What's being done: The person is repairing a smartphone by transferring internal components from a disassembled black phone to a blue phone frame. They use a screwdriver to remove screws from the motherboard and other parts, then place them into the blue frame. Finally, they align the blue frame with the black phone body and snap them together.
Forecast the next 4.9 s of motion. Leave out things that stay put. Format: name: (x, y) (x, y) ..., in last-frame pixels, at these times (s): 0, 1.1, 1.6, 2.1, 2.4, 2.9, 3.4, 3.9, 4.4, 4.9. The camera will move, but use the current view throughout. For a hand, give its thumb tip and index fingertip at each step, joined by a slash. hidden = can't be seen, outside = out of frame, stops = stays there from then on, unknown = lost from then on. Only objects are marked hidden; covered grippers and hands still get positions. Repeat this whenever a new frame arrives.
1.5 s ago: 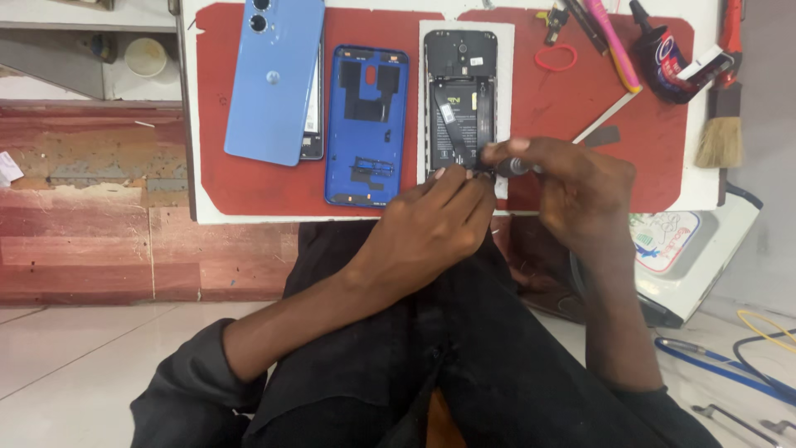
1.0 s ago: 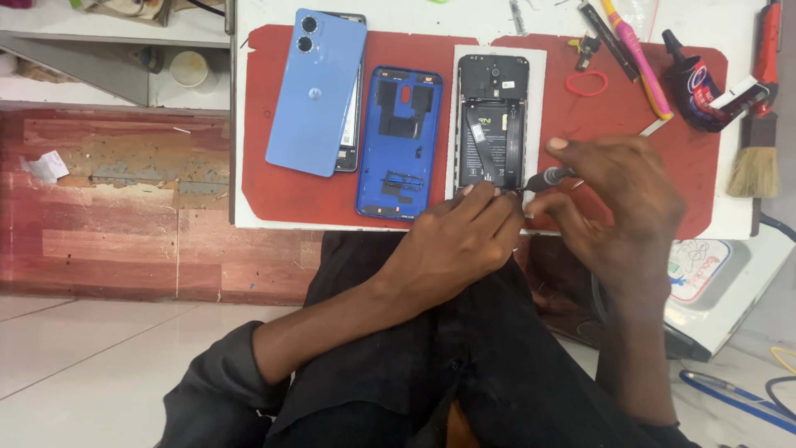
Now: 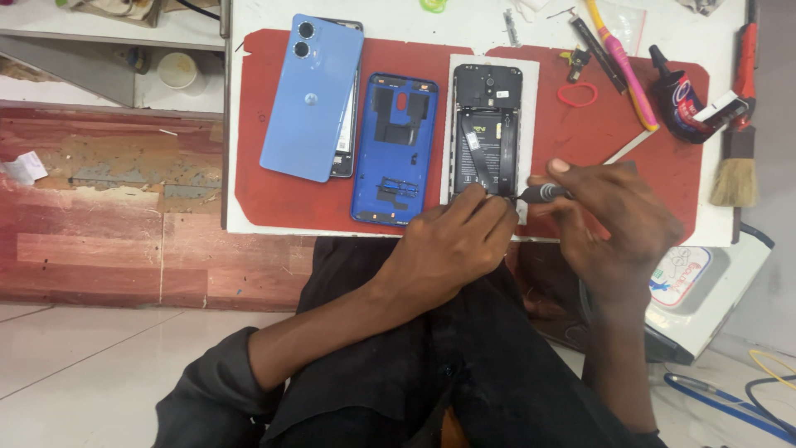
silver precision screwdriver: (541, 193) (539, 193) (573, 133) (581, 159) (572, 167) (572, 168) (587, 160) (527, 172) (517, 174) (519, 176)
left hand: (488, 231)/(500, 213) (482, 230)/(498, 207) (487, 231)/(503, 208) (491, 217)/(500, 193) (494, 215)/(499, 194) (493, 215)/(497, 194) (483, 216)/(494, 192) (479, 262)/(476, 257) (451, 271)/(469, 250) (442, 274)/(469, 239)
right hand: (555, 182)/(560, 149) (553, 194)/(552, 154) (551, 136)/(593, 60) (559, 166)/(640, 117) (552, 174)/(640, 119) (551, 170)/(645, 111) (576, 168)/(662, 119) (518, 174)/(583, 119) (505, 178)/(565, 120) (508, 181)/(568, 123)

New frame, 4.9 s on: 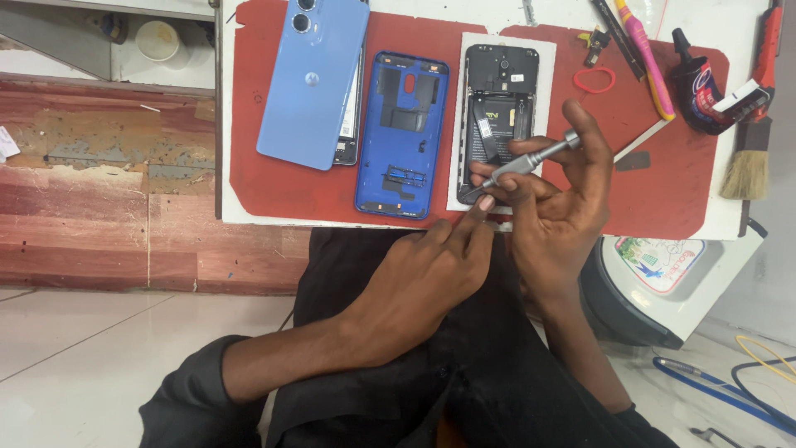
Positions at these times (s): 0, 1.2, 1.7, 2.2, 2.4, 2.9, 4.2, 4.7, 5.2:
silver precision screwdriver: (521, 165) (517, 170) (494, 192) (506, 177) (502, 185) (495, 184) (504, 192) (504, 190) (492, 178)
left hand: (438, 265)/(467, 230) (439, 259)/(465, 221) (436, 264)/(474, 213) (435, 264)/(469, 219) (434, 264)/(466, 220) (442, 251)/(471, 209) (420, 177)/(423, 167) (419, 181)/(421, 174) (419, 184)/(419, 177)
right hand: (509, 170)/(574, 111) (515, 172)/(569, 123) (491, 203)/(469, 198) (496, 199)/(474, 186) (487, 204)/(475, 189) (488, 207)/(461, 188) (490, 206)/(480, 191) (500, 190)/(475, 172) (500, 182)/(502, 170)

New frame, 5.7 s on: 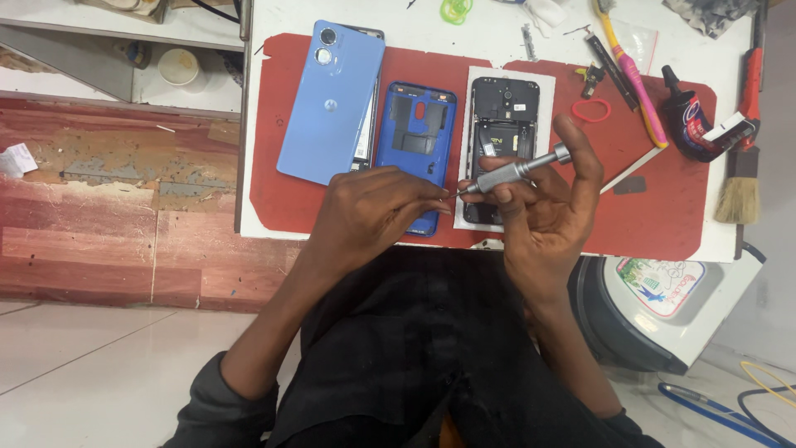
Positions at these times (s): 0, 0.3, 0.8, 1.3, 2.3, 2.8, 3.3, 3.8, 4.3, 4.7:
silver precision screwdriver: (509, 173) (505, 175) (510, 177) (509, 177) (552, 171) (573, 176) (559, 184) (560, 185) (567, 191) (595, 177)
left hand: (440, 205)/(437, 200) (441, 206)/(438, 200) (437, 203)/(441, 194) (438, 203)/(438, 197) (396, 167)/(412, 166) (448, 230)/(452, 221) (468, 245)/(474, 232) (463, 242)/(471, 230) (466, 249)/(472, 239) (467, 249)/(470, 241)
right hand: (500, 183)/(564, 129) (498, 185)/(558, 129) (504, 187)/(569, 127) (506, 185)/(574, 126) (543, 175)/(618, 128) (565, 174)/(616, 129) (548, 187)/(600, 132) (546, 187)/(604, 131) (548, 193)/(607, 145) (608, 180)/(640, 131)

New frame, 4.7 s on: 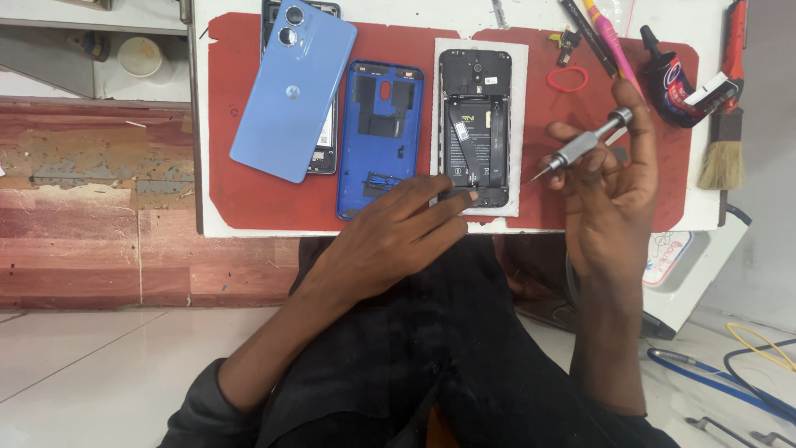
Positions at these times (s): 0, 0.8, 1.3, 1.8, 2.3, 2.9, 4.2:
silver precision screwdriver: (577, 147) (562, 162) (561, 163) (578, 164) (567, 171) (533, 193) (536, 183)
left hand: (446, 233)/(449, 224) (468, 233)/(471, 222) (470, 233)/(469, 226) (466, 235)/(476, 221) (468, 234)/(476, 221) (468, 236)/(478, 218) (461, 210)/(471, 198)
right hand: (590, 149)/(624, 93) (551, 157)/(606, 115) (548, 159)/(601, 115) (564, 154)/(632, 116) (546, 169)/(614, 126) (526, 197)/(564, 163) (523, 192)/(594, 142)

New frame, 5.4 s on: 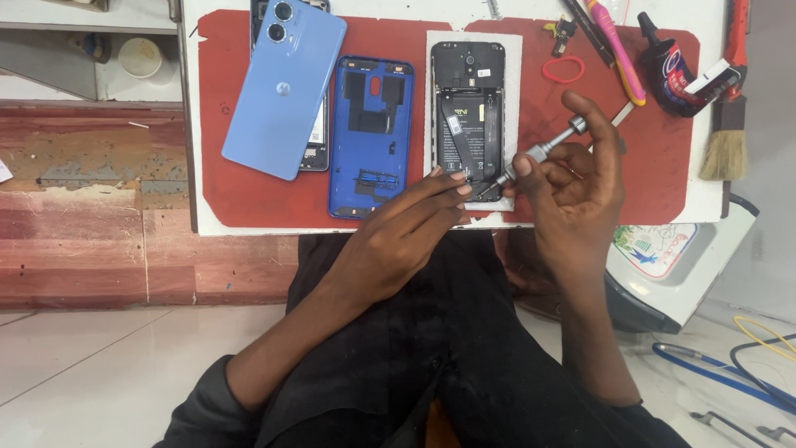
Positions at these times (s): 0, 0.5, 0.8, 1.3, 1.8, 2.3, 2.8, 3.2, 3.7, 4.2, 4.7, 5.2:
silver precision screwdriver: (532, 158) (537, 163) (558, 222) (622, 309) (628, 275) (514, 206) (513, 196) (520, 201) (576, 156) (542, 171) (542, 171) (560, 169)
left hand: (449, 226)/(464, 207) (455, 232)/(465, 209) (486, 270)/(500, 251) (570, 333)/(575, 318) (543, 299)/(553, 287) (471, 231)/(471, 214) (467, 229)/(476, 217) (449, 209)/(458, 197) (470, 207)/(464, 199) (482, 214)/(464, 200) (477, 206)/(459, 198) (474, 222)/(468, 183)
right hand: (519, 160)/(572, 105) (522, 172)/(579, 114) (541, 257)/(590, 189) (620, 320)/(614, 304) (611, 291)/(623, 266) (546, 200)/(552, 181) (542, 200)/(542, 173) (535, 204)/(551, 172) (562, 165)/(644, 97) (532, 175)/(613, 113) (535, 177)/(616, 117) (558, 172)/(632, 121)

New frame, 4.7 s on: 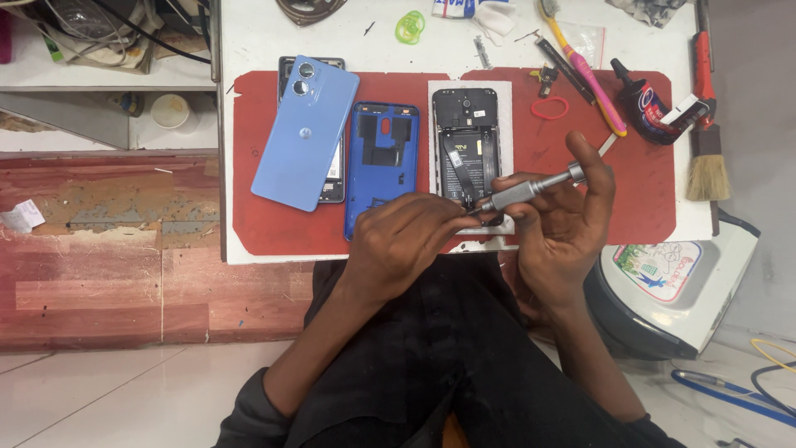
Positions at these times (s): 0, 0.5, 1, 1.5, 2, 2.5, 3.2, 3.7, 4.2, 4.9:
silver precision screwdriver: (521, 192) (536, 190) (523, 193) (504, 200) (499, 201) (495, 203) (511, 193) (465, 147) (423, 167) (408, 170)
left hand: (468, 223)/(453, 217) (467, 237)/(460, 204) (447, 234)/(463, 209) (447, 245)/(463, 207) (443, 247)/(460, 208) (445, 247)/(463, 209) (452, 245)/(470, 202) (411, 229)/(399, 213) (373, 221)/(364, 186) (362, 216)/(353, 192)
right hand: (516, 196)/(576, 146) (535, 192)/(588, 149) (529, 194)/(566, 144) (518, 202)/(528, 167) (514, 206)/(508, 170) (517, 202)/(503, 170) (524, 200)/(544, 155) (453, 158)/(504, 98) (414, 179)/(438, 114) (401, 183)/(425, 120)

